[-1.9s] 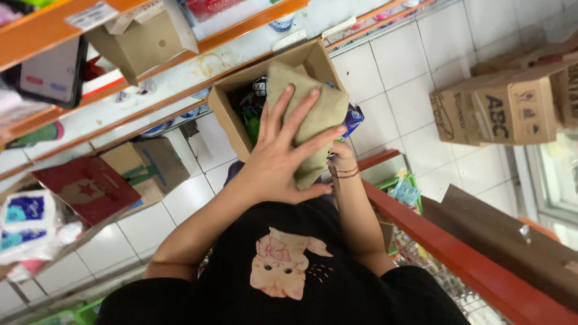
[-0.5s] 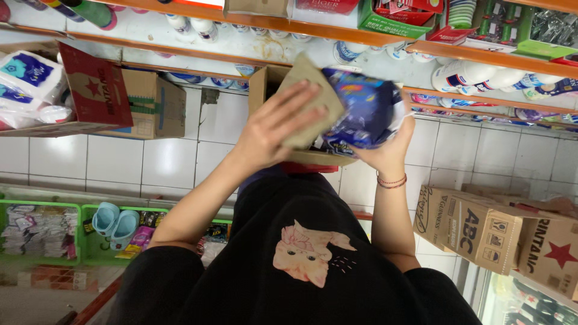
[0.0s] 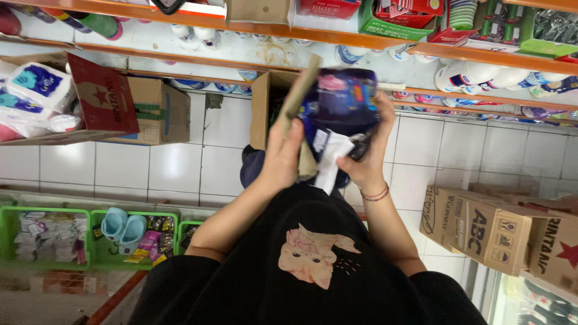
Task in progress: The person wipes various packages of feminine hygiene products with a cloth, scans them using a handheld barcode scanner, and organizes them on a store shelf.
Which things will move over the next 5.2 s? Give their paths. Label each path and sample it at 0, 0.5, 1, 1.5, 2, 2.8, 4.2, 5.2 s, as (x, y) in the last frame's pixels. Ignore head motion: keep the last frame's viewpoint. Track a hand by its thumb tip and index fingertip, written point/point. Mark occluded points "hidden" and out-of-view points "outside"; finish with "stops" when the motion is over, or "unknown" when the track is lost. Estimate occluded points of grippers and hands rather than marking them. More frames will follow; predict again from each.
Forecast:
dark blue RelaxNight pad package: (340, 117) (399, 103) (361, 123) (372, 131) (357, 123) (355, 113) (363, 134) (427, 127)
olive green cloth: (300, 113) (343, 148) (298, 119) (298, 162) (323, 115) (303, 106) (328, 112) (318, 140)
left hand: (298, 121)/(306, 78) (343, 189)/(363, 162) (279, 123)/(315, 118) (291, 121)/(324, 122) (316, 158)/(322, 102) (306, 135)/(300, 90) (328, 155)/(339, 118) (316, 121)/(310, 121)
right hand: (332, 155)/(379, 100) (430, 122)/(409, 81) (394, 160)/(400, 92) (403, 123)/(413, 83) (343, 159)/(377, 93) (383, 127)/(384, 96) (341, 157)/(391, 119) (457, 138)/(439, 116)

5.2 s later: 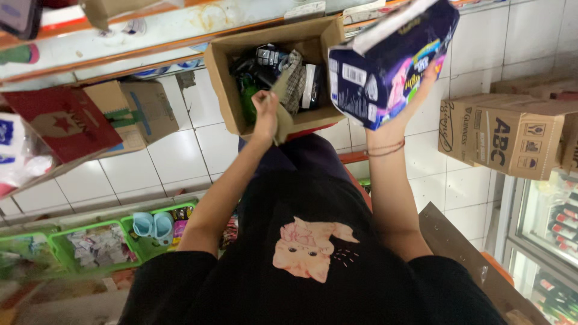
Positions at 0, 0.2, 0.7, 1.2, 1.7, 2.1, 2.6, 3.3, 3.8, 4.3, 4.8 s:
dark blue RelaxNight pad package: (393, 65) (394, 83) (391, 103) (387, 102) (374, 103) (326, 126) (296, 121) (239, 111) (228, 92) (199, 133) (222, 83)
olive green cloth: (282, 108) (284, 92) (308, 92) stops
white checkered cloth: (293, 79) (293, 79) (298, 66) (290, 76) (328, 89) (288, 82) (191, 105) (90, 136) (82, 100) (96, 99) (116, 154)
left hand: (273, 87)/(269, 86) (276, 81)/(280, 81) (300, 77)/(284, 55) (288, 74)/(289, 68) (312, 102)/(284, 45) (301, 136)/(284, 76) (239, 160)/(231, 113) (129, 181)/(125, 81) (146, 138)/(88, 58) (126, 129)/(139, 73) (181, 196)/(141, 143)
right hand: (432, 71)/(408, 44) (433, 84)/(410, 64) (425, 102)/(406, 87) (419, 100)/(403, 90) (387, 100)/(368, 74) (334, 126)/(322, 92) (243, 127)/(265, 82) (272, 99)/(272, 52) (220, 127)/(235, 78) (237, 108)/(248, 90) (215, 136)/(222, 78)

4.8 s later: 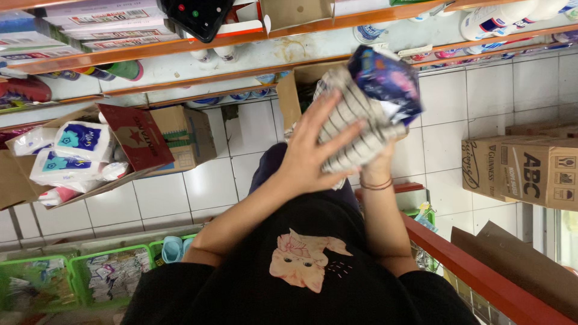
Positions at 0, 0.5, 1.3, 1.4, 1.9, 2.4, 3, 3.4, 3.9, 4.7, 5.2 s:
dark blue RelaxNight pad package: (384, 90) (364, 140) (425, 115) (392, 112) (367, 65) (438, 109) (431, 126) (422, 124) (410, 129) (365, 145) (360, 150)
white checkered cloth: (352, 125) (345, 94) (337, 124) (341, 123) (358, 98) (331, 105) (327, 89) stops
black handheld barcode scanner: hidden hidden hidden hidden hidden hidden hidden hidden (346, 106) (320, 95) (318, 99)
left hand: (355, 169)/(355, 121) (350, 128)/(345, 76) (338, 134)/(334, 110) (342, 133)/(333, 97) (361, 143)/(392, 121) (333, 101)/(329, 94) (362, 117)/(357, 100) (333, 122)/(319, 107) (345, 119)/(332, 96) (258, 105)/(237, 76) (254, 59)/(221, 25)
right hand: (383, 126)/(369, 90) (378, 131)/(352, 99) (397, 115)/(380, 91) (388, 108)/(375, 86) (381, 81)/(397, 59) (422, 115)/(470, 105) (427, 127)/(452, 123) (420, 125)/(443, 121) (418, 126)/(410, 116) (346, 142)/(330, 117) (344, 142)/(326, 117)

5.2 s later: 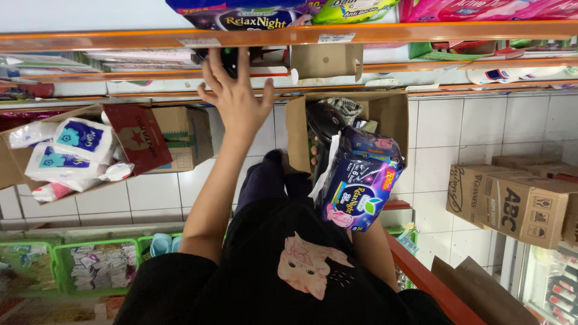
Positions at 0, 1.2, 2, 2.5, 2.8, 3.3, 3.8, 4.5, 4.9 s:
dark blue RelaxNight pad package: (359, 179) (351, 180) (342, 157) (339, 156) (352, 136) (385, 137) (363, 123) (370, 146) (390, 127)
black handheld barcode scanner: (324, 124) (285, 137) (247, 100) (265, 142) (295, 187) (303, 170) (323, 155) (300, 131) (318, 112)
left hand: (268, 80)/(241, 47) (298, 164)/(295, 146) (229, 132)/(231, 91) (244, 177)/(253, 129) (283, 209)/(300, 174) (301, 191)/(307, 165) (331, 191)/(331, 126) (314, 173)/(331, 130) (332, 154)/(348, 113)
right hand: (345, 171)/(330, 142) (363, 164)/(339, 135) (367, 162)/(351, 130) (363, 161)/(347, 128) (376, 159)/(363, 129) (387, 153)/(375, 133) (337, 169)/(406, 126) (423, 157)/(385, 125) (351, 179)/(365, 154)

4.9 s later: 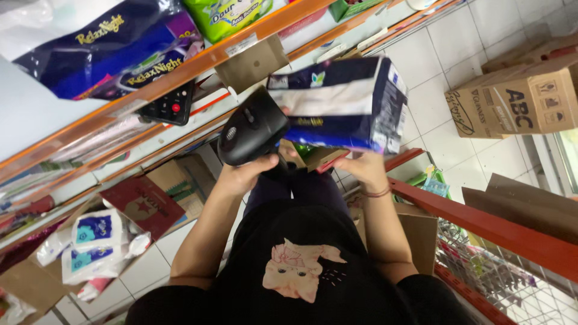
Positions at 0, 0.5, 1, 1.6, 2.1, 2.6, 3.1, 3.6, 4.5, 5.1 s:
dark blue RelaxNight pad package: (336, 105) (354, 108) (342, 102) (389, 72) (400, 76) (415, 68) (361, 78) (301, 96) (362, 82) (374, 66)
black handheld barcode scanner: (253, 128) (310, 170) (322, 158) (319, 96) (321, 106) hidden hidden hidden hidden hidden
left hand: (282, 160)/(283, 114) (306, 184)/(305, 149) (308, 175)/(314, 143) (324, 115)/(310, 105) (308, 115)/(306, 103) (389, 96)/(356, 59) (336, 130)/(281, 76) (278, 172)/(251, 144) (363, 102)/(294, 39) (389, 74)/(298, 16)
right hand: (330, 166)/(334, 136) (346, 115)/(381, 91) (345, 115)/(362, 85) (379, 91)/(408, 55) (390, 98)/(423, 63) (395, 95)/(399, 91) (393, 113)/(445, 28) (318, 115)/(319, 42) (365, 145)/(373, 60) (382, 127)/(384, 45)

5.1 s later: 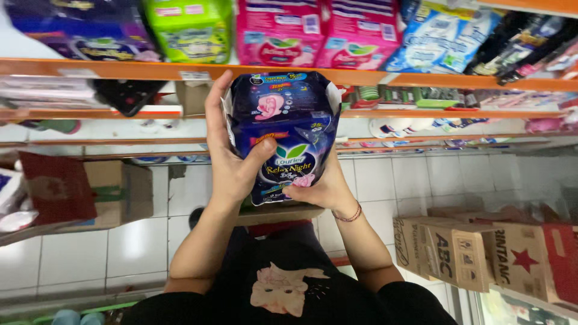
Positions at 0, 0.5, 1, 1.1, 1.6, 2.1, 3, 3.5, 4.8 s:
dark blue RelaxNight pad package: (283, 137) (119, 153) (67, 66) (71, 60) (73, 41) (85, 41) (9, 21) hidden hidden
olive green cloth: (297, 181) (297, 181) (297, 181) (297, 181) (297, 181) (297, 181) (297, 181) (297, 181) (282, 181)
left hand: (277, 143)/(227, 77) (82, 150)/(67, 116) (12, 79)/outside (39, 76)/outside (49, 75)/(16, 66) (69, 81)/(45, 63) (228, 175)/(229, 162) (286, 191)/(292, 185) (283, 176)/(283, 178)
right hand: (285, 190)/(305, 129) (156, 127)/(159, 96) (99, 100)/(115, 71) (108, 95)/(127, 72) (109, 75)/(116, 59) (116, 66)/(117, 58) (258, 156)/(261, 146) (319, 178)/(322, 171) (289, 180)/(316, 167)

